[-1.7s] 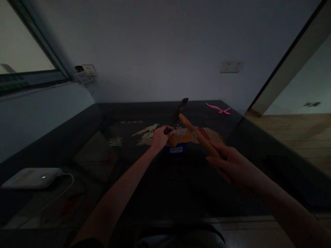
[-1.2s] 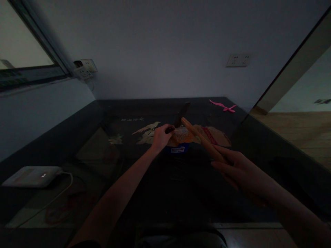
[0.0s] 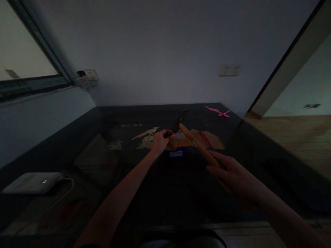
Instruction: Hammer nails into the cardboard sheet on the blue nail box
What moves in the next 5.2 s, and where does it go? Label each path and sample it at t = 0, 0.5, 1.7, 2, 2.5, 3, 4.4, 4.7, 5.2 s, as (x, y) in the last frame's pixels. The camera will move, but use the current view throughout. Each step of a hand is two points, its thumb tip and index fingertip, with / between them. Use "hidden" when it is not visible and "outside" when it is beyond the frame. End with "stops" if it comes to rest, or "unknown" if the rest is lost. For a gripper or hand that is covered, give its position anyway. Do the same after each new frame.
wooden-handled hammer: (198, 144) (196, 144) (192, 145) (197, 146) (234, 169) (239, 173) (227, 171) (228, 172) (223, 172)
thin metal nail: hidden hidden hidden hidden (177, 179) (177, 179) (175, 175) (176, 170) (175, 134)
left hand: (173, 136)/(172, 134) (173, 136)/(172, 134) (170, 137)/(169, 137) (170, 137)/(170, 136) (165, 156)/(167, 154) (174, 184)/(173, 181) (174, 175)/(172, 172) (172, 168)/(168, 166) (174, 134)/(173, 132)
right hand: (206, 168)/(199, 153) (204, 167)/(197, 153) (201, 166)/(193, 154) (207, 170)/(199, 155) (237, 199)/(228, 178) (239, 202)/(233, 182) (230, 201)/(224, 183) (230, 202)/(224, 183) (225, 203)/(222, 186)

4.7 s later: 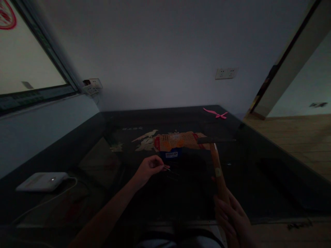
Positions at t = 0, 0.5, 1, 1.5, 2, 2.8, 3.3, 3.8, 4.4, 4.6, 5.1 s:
wooden-handled hammer: (218, 170) (214, 171) (210, 170) (207, 166) (194, 139) (189, 141) (188, 146) (191, 142) (189, 147) (191, 143) (188, 146)
thin metal nail: (169, 169) (169, 135) (170, 136) (170, 136) (170, 136) (169, 137) (168, 140) (169, 136) (168, 139) stops
left hand: (165, 167)/(162, 165) (167, 135)/(167, 134) (170, 136)/(170, 135) stops
right hand: (218, 198)/(215, 181) (214, 199)/(214, 185) (212, 198)/(211, 183) (209, 196)/(210, 182) (200, 162)/(197, 149) (195, 163)/(192, 149) (193, 165)/(189, 151) (194, 165)/(192, 151) (195, 168)/(191, 154) (195, 165)/(193, 152) (194, 166)/(190, 153)

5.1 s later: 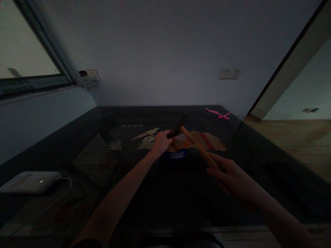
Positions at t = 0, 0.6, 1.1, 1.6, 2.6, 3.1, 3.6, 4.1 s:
wooden-handled hammer: (199, 147) (201, 144) (199, 148) (202, 145) (199, 146) (199, 148) (208, 144) (194, 146)
right hand: (207, 169)/(200, 154) (208, 168)/(202, 153) (208, 172)/(200, 156) (209, 169)/(200, 154) (207, 170)/(200, 153) (207, 171)/(200, 155) (215, 171)/(209, 154) (201, 168)/(194, 152)

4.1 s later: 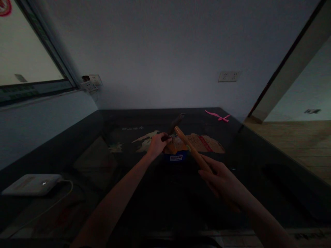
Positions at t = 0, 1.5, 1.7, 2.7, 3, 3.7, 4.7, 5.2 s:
wooden-handled hammer: (192, 149) (206, 153) (210, 157) (241, 181) (236, 181) (235, 179) (225, 181) (216, 175)
thin metal nail: hidden hidden hidden (177, 182) (177, 182) (172, 173) (178, 135) (177, 137)
left hand: (170, 139)/(170, 138) (167, 140)/(168, 140) (168, 140)/(168, 140) (173, 183)/(171, 181) (172, 181)/(173, 181) (171, 171)/(170, 167) (176, 135)/(176, 135) (177, 138)/(178, 137)
right hand: (198, 171)/(192, 155) (214, 179)/(209, 162) unknown

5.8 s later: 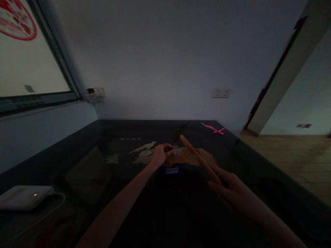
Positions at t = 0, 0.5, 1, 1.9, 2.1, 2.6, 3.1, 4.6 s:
wooden-handled hammer: (200, 157) (196, 157) (197, 160) (196, 158) (196, 162) (196, 160) (195, 163) (195, 162)
right hand: (209, 184)/(203, 166) (205, 180)/(197, 165) (205, 183)/(198, 167) (204, 183)/(197, 167) (204, 185)/(197, 170) stops

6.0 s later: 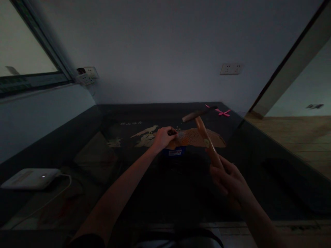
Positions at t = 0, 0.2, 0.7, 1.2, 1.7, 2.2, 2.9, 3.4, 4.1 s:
wooden-handled hammer: (206, 141) (213, 143) (218, 142) (217, 144) (216, 144) (214, 144) (215, 145) (214, 145) (212, 143)
thin metal nail: hidden hidden hidden (179, 169) (179, 169) (181, 166) (178, 163) (182, 168) (181, 129)
left hand: (176, 136)/(177, 134) (177, 136)/(177, 133) (170, 134)/(173, 130) (174, 172)/(175, 168) (173, 169)/(173, 169) (176, 164)/(177, 163) (178, 164)/(177, 161) (181, 170)/(180, 169) (180, 128)/(178, 127)
right hand: (210, 166)/(207, 152) (214, 168)/(211, 154) (220, 167)/(215, 155) (219, 169)/(214, 154) (218, 168)/(213, 154) (217, 170)/(212, 156) (217, 169)/(213, 154) (217, 170)/(213, 155) (215, 167)/(211, 153)

